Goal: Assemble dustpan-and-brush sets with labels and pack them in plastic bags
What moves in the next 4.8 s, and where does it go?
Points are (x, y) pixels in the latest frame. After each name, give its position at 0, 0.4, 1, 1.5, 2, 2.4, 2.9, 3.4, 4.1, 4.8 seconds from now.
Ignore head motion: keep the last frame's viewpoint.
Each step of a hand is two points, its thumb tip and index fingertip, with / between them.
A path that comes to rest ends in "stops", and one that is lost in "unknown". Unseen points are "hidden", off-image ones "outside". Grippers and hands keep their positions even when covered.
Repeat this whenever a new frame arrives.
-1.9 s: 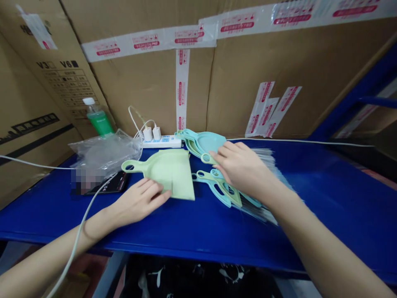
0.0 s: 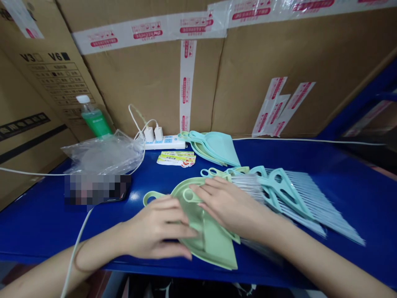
green dustpan: (202, 228) (194, 230) (190, 231) (192, 230) stops
green brush with gray bristles: (231, 207) (212, 213) (198, 221) (197, 224) stops
left hand: (192, 242)/(195, 233) (160, 180)/(162, 190) (164, 183)/(160, 201) (172, 191)/(169, 201) (172, 197)/(173, 201) (172, 197)/(173, 203) (171, 199)/(173, 203) (171, 200)/(173, 204) (171, 201)/(173, 203) (171, 202)/(173, 207)
right hand: (197, 201)/(190, 191) (178, 213)/(169, 197) (166, 208)/(160, 201) (185, 233)/(172, 198) (183, 228)/(169, 196) (183, 241)/(170, 198) unknown

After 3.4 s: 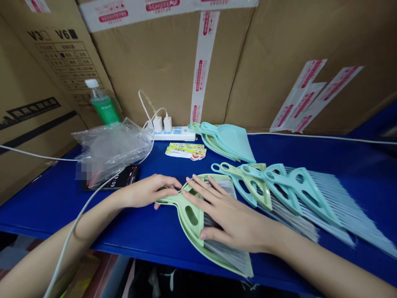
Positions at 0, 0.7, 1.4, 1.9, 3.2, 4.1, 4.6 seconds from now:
yellow-green paper label: (185, 151) (185, 151) (185, 151) (185, 151) (185, 151) (211, 167) (215, 184)
light blue brush: (249, 190) (249, 190) (252, 191) (259, 193) hidden hidden (258, 179)
left hand: (181, 192)/(183, 196) (181, 193)/(182, 195) (181, 195)/(182, 200) (181, 197)/(186, 193) (174, 198)/(186, 192) (175, 196)/(188, 190) (177, 195)/(189, 188)
right hand: (194, 239)/(179, 192) (195, 236)/(180, 195) (233, 173)/(213, 170) (237, 172)/(221, 170) (204, 156)/(203, 160) (222, 171)/(222, 181) unknown

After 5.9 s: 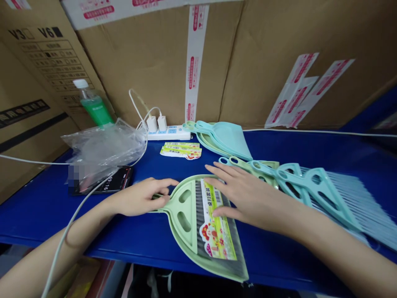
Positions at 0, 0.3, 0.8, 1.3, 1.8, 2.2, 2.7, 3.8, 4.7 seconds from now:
green dustpan: (200, 223) (200, 224) (200, 223) (199, 223) (202, 226) (198, 206) (194, 189) (199, 191) (220, 171)
green brush with gray bristles: (195, 217) (195, 217) (195, 217) (195, 216) (198, 219) (194, 200) (191, 185) (195, 187) (216, 167)
yellow-green paper label: (216, 220) (217, 220) (214, 222) (214, 221) (218, 225) (212, 206) (208, 189) (215, 192) (240, 171)
clear plastic bag: hidden hidden hidden hidden hidden hidden hidden (113, 150) (149, 165)
left hand: (172, 197)/(184, 190) (171, 196)/(185, 189) (169, 196)/(184, 187) (170, 197)/(185, 188) (172, 197)/(187, 187) (172, 187)/(181, 179) (168, 178)/(174, 171) (128, 158)/(136, 151) (165, 189)/(168, 192)
right hand: (209, 212)/(203, 181) (211, 195)/(206, 176) (212, 196)/(206, 180) (211, 191)/(206, 177) (220, 171)/(209, 175) (212, 168)/(202, 163) (209, 177)/(198, 165) (216, 180)/(207, 166) (236, 160)/(229, 145)

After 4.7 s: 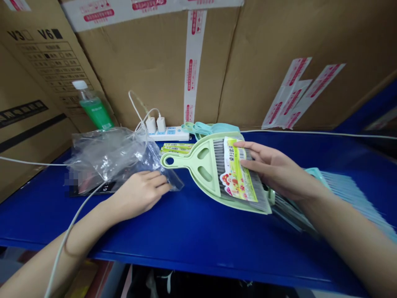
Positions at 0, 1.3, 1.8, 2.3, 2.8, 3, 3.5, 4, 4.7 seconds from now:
green dustpan: (218, 171) (219, 176) (218, 181) (216, 184) (206, 193) (204, 190) (206, 189) (197, 202) (195, 197)
green brush with gray bristles: (215, 167) (215, 173) (213, 177) (211, 181) (202, 189) (201, 186) (202, 186) (194, 199) (192, 193)
yellow-green paper label: (238, 171) (234, 176) (232, 180) (231, 182) (222, 190) (220, 188) (222, 187) (213, 198) (210, 195)
clear plastic bag: (149, 166) (158, 182) (156, 182) (159, 184) (162, 184) (166, 186) (167, 193) (174, 207) (174, 204)
left hand: (165, 190)/(168, 192) (169, 196)/(175, 199) (169, 196)/(176, 200) (174, 203)/(179, 209) (182, 210)/(183, 213) (175, 203)/(187, 209) (146, 169)/(147, 162) (151, 174)/(154, 165) (150, 175)/(153, 166)
right hand: (234, 160)/(227, 146) (229, 165)/(227, 154) (228, 168)/(225, 156) (226, 168)/(223, 158) (218, 176)/(218, 166) (217, 175)/(218, 165) (220, 177)/(219, 164) (214, 184)/(212, 172) (210, 187)/(207, 172)

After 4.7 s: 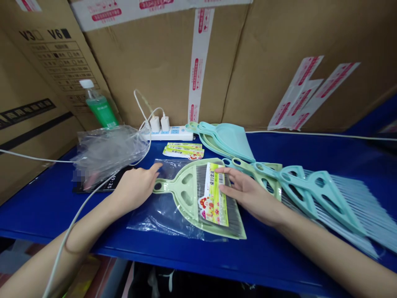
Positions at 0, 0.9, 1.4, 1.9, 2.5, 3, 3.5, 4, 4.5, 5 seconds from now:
green dustpan: (198, 197) (200, 192) (199, 192) (191, 191) (181, 190) (175, 190) (172, 190) (171, 190) (172, 187) (176, 189)
green brush with gray bristles: (195, 193) (198, 189) (196, 188) (187, 188) (178, 186) (173, 186) (170, 186) (169, 185) (170, 179) (174, 182)
yellow-green paper label: (215, 195) (217, 195) (215, 195) (206, 193) (194, 192) (189, 193) (184, 192) (184, 192) (187, 189) (188, 192)
clear plastic bag: (177, 203) (180, 197) (180, 196) (180, 195) (181, 196) (181, 198) (181, 198) (181, 197) (191, 199) (192, 203)
left hand: (153, 174)/(156, 165) (156, 173)/(164, 164) (153, 175)/(163, 165) (147, 171)/(156, 165) (138, 170)/(150, 167) (132, 170)/(144, 173) (131, 169)/(141, 173) (137, 168)/(147, 170) (185, 233)/(189, 225) (177, 222)/(188, 232)
right hand: (214, 187)/(211, 172) (217, 184)/(218, 174) (217, 182)/(218, 174) (217, 182)/(217, 174) (219, 182)/(217, 175) (220, 180)/(218, 175) (218, 181)/(218, 175) (219, 182)/(218, 175) (223, 175)/(222, 165) (220, 180)/(218, 169)

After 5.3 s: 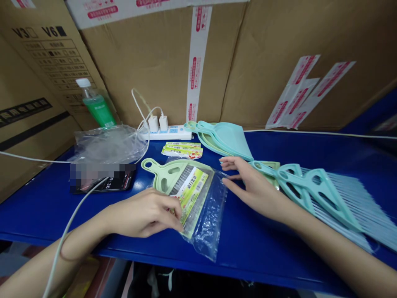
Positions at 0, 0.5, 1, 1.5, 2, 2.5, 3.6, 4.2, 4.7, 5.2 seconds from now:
green dustpan: (181, 190) (197, 196) (200, 185) (201, 185) (200, 183) stops
green brush with gray bristles: (178, 183) (194, 189) (200, 178) stops
yellow-green paper label: (192, 194) (200, 204) (199, 192) stops
clear plastic bag: (192, 205) (200, 216) (200, 200) (202, 198) (202, 197) (201, 198) (201, 188) stops
left hand: (175, 222)/(185, 237) (167, 216)/(175, 246) (164, 187)/(172, 197) (165, 188)/(176, 196) (165, 196)/(171, 207) (173, 211)/(172, 214) (169, 194)/(165, 203) (176, 200)/(168, 207) (178, 197)/(167, 205) (176, 194)/(169, 204)
right hand: (222, 178)/(216, 165) (223, 180)/(216, 175) (225, 180)/(218, 169) (227, 181)/(224, 175) (224, 204)/(228, 201) (226, 208)/(227, 202) (223, 202)/(230, 208) (231, 220)/(230, 214) (227, 203)/(244, 209) (225, 198)/(244, 206)

